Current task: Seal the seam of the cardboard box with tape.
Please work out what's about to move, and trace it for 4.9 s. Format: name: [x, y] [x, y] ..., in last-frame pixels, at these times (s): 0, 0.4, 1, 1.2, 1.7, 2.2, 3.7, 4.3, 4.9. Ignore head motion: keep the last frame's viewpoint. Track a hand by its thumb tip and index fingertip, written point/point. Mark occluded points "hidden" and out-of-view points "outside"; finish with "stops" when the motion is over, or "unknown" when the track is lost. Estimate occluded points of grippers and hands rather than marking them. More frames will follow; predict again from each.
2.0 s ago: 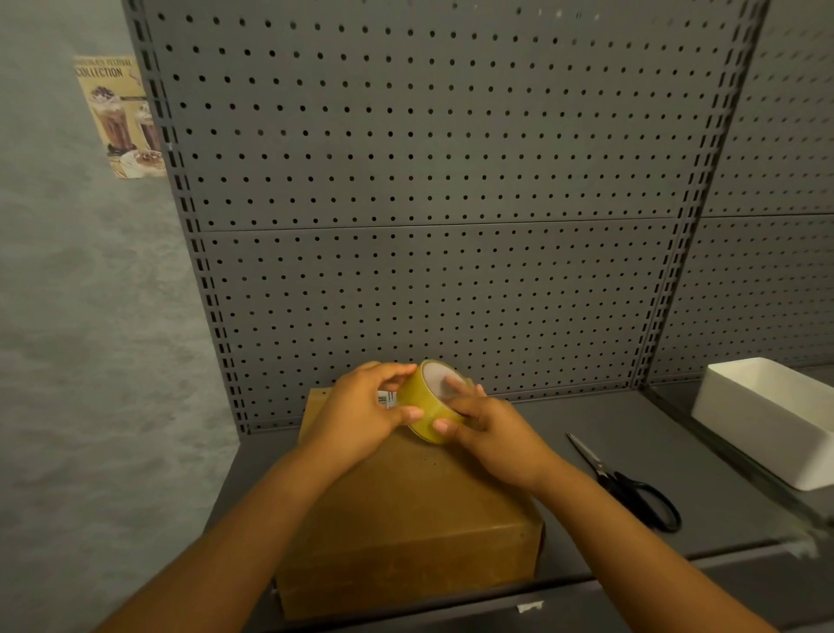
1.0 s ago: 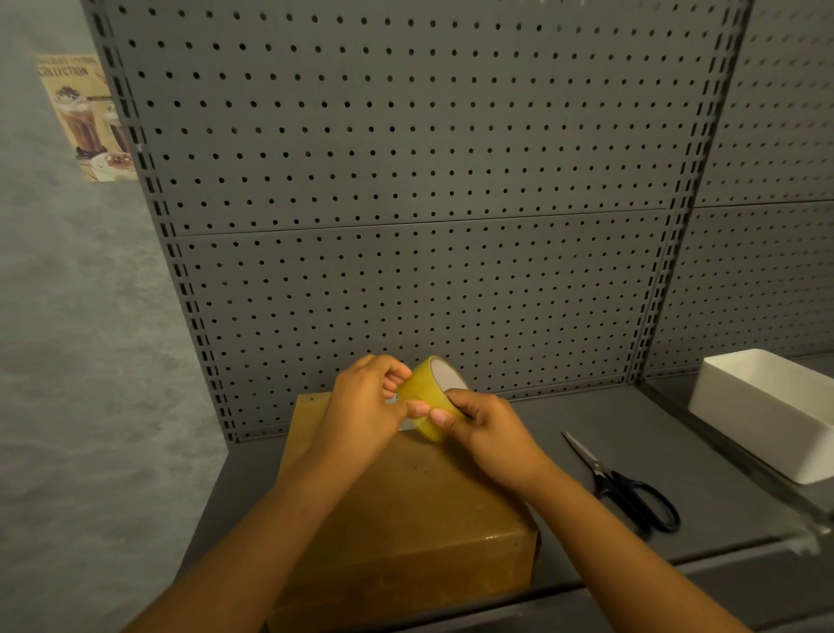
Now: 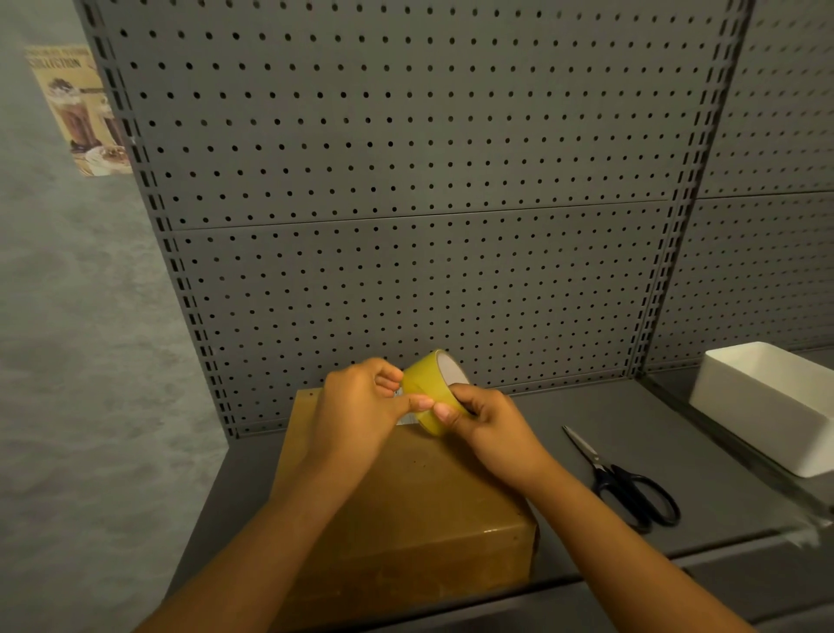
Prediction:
yellow tape roll: [435, 390] [436, 394] [434, 393] [433, 393] [432, 395] [431, 392] [425, 390] [421, 387] [411, 390]
left hand: [429, 394]/[401, 372] [386, 382]/[396, 387] [404, 374]/[395, 386] [396, 366]/[391, 375] [380, 378]/[395, 380] [390, 368]/[393, 376] [400, 365]/[380, 362] [388, 359]/[385, 369] [357, 360]/[359, 371]
right hand: [431, 403]/[440, 423] [432, 410]/[441, 430] [428, 408]/[442, 427] [427, 407]/[440, 429] [425, 410]/[443, 429] [422, 404]/[445, 426] [418, 397]/[442, 418] [409, 391]/[434, 412] [407, 395]/[433, 405]

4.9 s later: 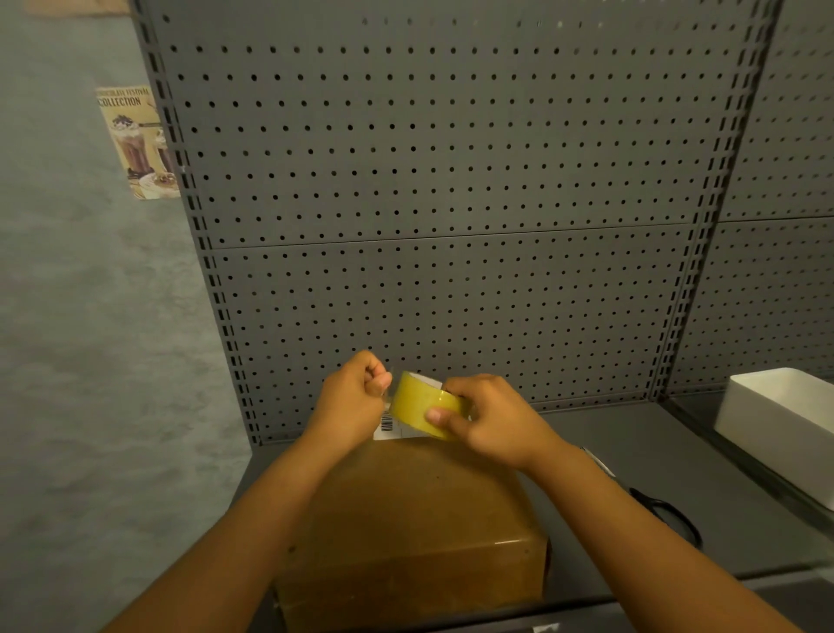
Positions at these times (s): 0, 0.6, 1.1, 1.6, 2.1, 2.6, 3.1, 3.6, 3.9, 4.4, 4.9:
yellow tape roll: [427, 405] [442, 417] [424, 425] [419, 421] [413, 425] [407, 426] stops
left hand: [377, 374]/[379, 385] [361, 398]/[358, 403] [343, 429]/[340, 431] [343, 439]/[337, 442] [340, 448]/[332, 451] [337, 453]/[330, 459] [333, 456]/[318, 462] [359, 491]/[366, 443] [367, 485]/[366, 437] stops
right hand: [424, 409]/[449, 420] [415, 383]/[443, 399] [405, 375]/[433, 400] [393, 400]/[392, 384] [374, 407]/[379, 394] [363, 416]/[369, 399] [362, 417]/[368, 398] [358, 419]/[366, 404] [357, 420]/[366, 401] [373, 406]/[378, 390] [370, 416]/[378, 395]

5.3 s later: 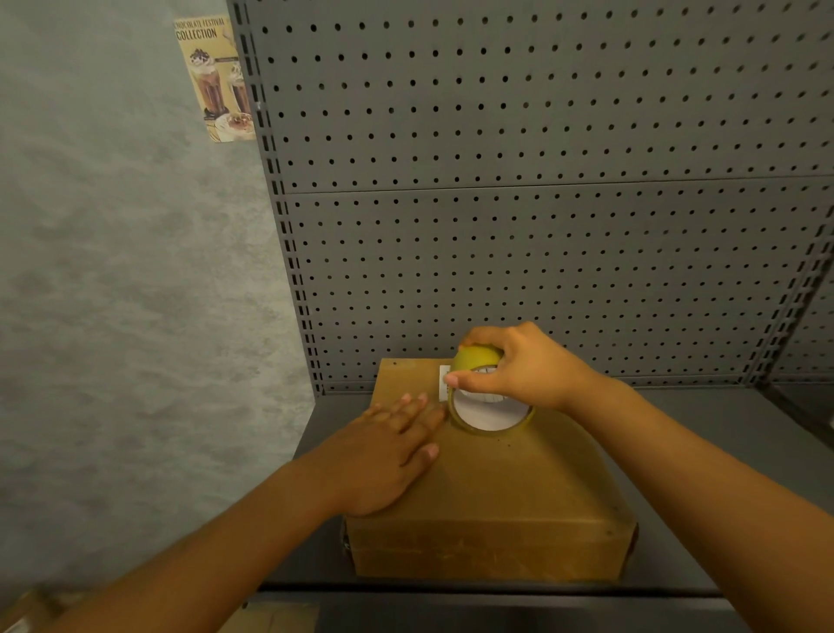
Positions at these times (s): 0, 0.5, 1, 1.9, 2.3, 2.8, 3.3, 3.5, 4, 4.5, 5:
yellow tape roll: [490, 390] [490, 391] [495, 394] [485, 397] [466, 399] [473, 401] [477, 384] [483, 384] [491, 382] stops
cardboard box: [487, 471] [487, 471] [487, 471] [484, 482] [469, 500] [477, 506] [462, 483] [464, 481] [476, 478] stops
black-handled scissors: hidden hidden hidden [747, 498] hidden hidden hidden hidden hidden [721, 496] [703, 499]
left hand: [437, 448]/[446, 399] [440, 447]/[447, 400] [450, 455]/[449, 405] [408, 419]/[409, 387] [406, 445]/[387, 427] [420, 600]/[439, 458] [494, 591]/[459, 441] [485, 523]/[463, 442] [473, 398]/[479, 390] [471, 397]/[475, 394] [470, 397]/[473, 391]
right hand: [447, 374]/[466, 363] [454, 379]/[461, 357] [461, 375]/[467, 346] [458, 379]/[459, 351] [444, 386]/[436, 348] [461, 382]/[452, 339] [468, 368]/[460, 325] [480, 367]/[467, 327] [496, 364]/[494, 327] [713, 493]/[712, 471] [683, 493]/[711, 517]

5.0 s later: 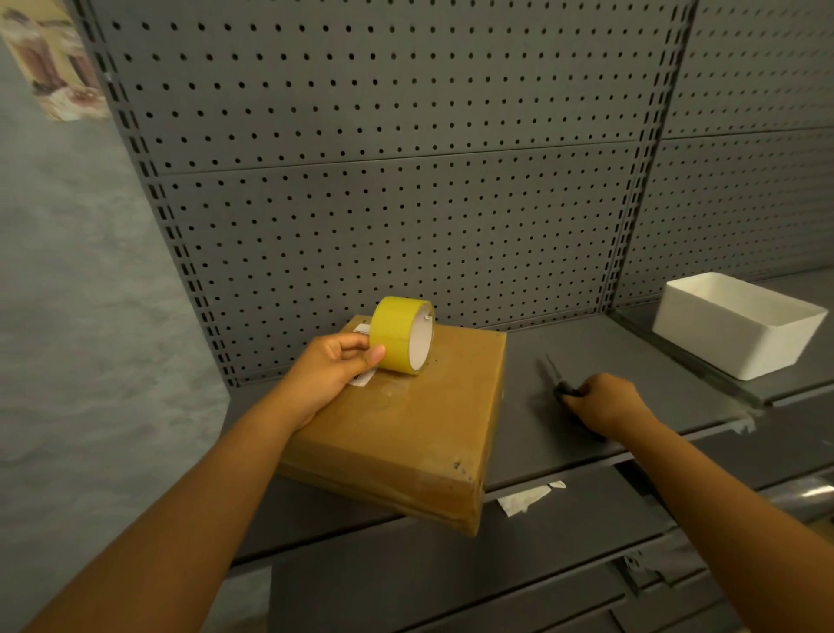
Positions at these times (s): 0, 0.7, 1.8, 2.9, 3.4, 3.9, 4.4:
yellow tape roll: [401, 335] [400, 335] [402, 335] [400, 334] [401, 334] [422, 323] [491, 311]
black-handled scissors: [571, 393] [508, 413] [448, 393] [530, 395] [562, 402] stops
left hand: [383, 350]/[386, 346] [386, 348]/[389, 342] [386, 349]/[389, 344] [382, 343]/[388, 338] [383, 346]/[390, 343] [407, 330]/[416, 335] [359, 324]/[365, 328]
right hand: [560, 396]/[581, 409] [494, 429]/[501, 410] [437, 414]/[454, 383] [517, 417]/[527, 396] [561, 419]/[576, 395] [476, 304]/[476, 272] [495, 320]/[499, 304]

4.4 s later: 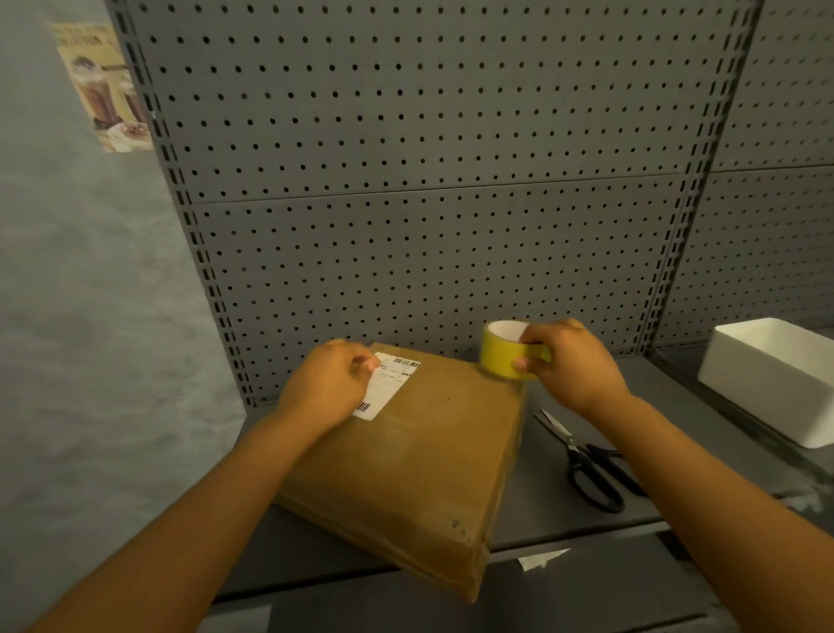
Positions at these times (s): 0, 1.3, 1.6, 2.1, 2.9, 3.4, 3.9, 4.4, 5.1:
yellow tape roll: [511, 350] [588, 393] stops
left hand: [370, 357]/[377, 361] [371, 434]/[391, 422] [374, 435]/[388, 395] [369, 441]/[381, 410] [363, 484]/[383, 433] [352, 459]/[375, 408] [369, 452]/[389, 413] [365, 491]/[382, 430] [378, 481]/[389, 426]
right hand: [514, 360]/[520, 343] [397, 437]/[376, 422] [401, 437]/[405, 392] [386, 451]/[383, 413] [381, 461]/[381, 418] [377, 446]/[370, 406] [375, 481]/[370, 431] [384, 481]/[373, 438] [410, 424]/[401, 399]

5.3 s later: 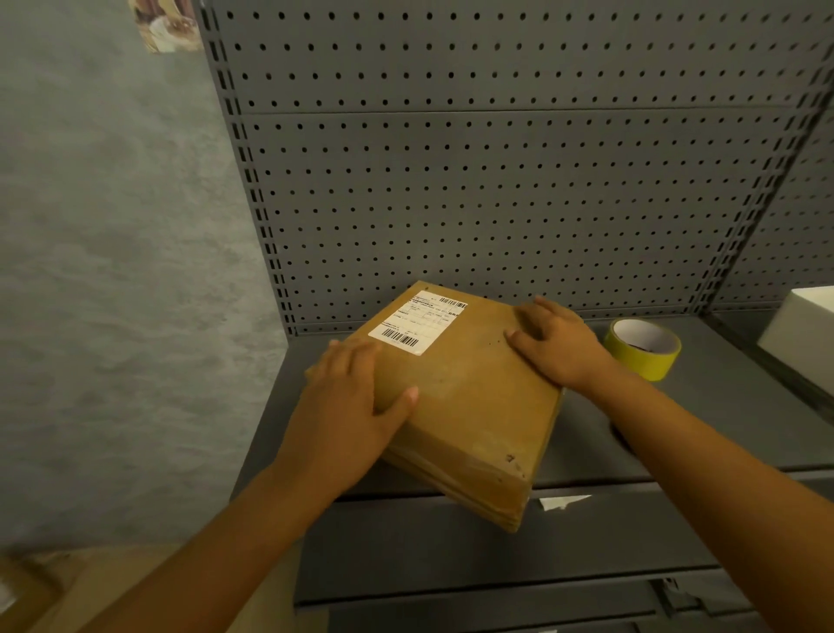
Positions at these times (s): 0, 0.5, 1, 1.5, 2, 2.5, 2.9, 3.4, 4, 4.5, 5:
yellow tape roll: [642, 348] [642, 348] [642, 348] [642, 348] [628, 347] [530, 296] [512, 308] [510, 310] [554, 306] [552, 317] [549, 316]
cardboard box: [446, 394] [442, 395] [437, 382] [429, 383] [442, 383] stops
left hand: [417, 386]/[383, 334] [368, 350]/[327, 330] [377, 318]/[338, 298] [369, 318]/[356, 300] [434, 324]/[439, 317] [503, 288]/[498, 270] [477, 283]/[477, 286] [459, 277]/[470, 282] [459, 251]/[470, 254] [444, 316]/[440, 319] [443, 333]/[437, 336]
right hand: [508, 332]/[519, 305] [520, 330]/[538, 339] [502, 356]/[531, 348] [537, 345]/[542, 337] [648, 354]/[631, 338] [539, 302]/[530, 297] [524, 312]/[515, 307] [538, 289]/[527, 308] [531, 271]/[553, 293] [524, 278]/[542, 288] [519, 270]/[530, 282]

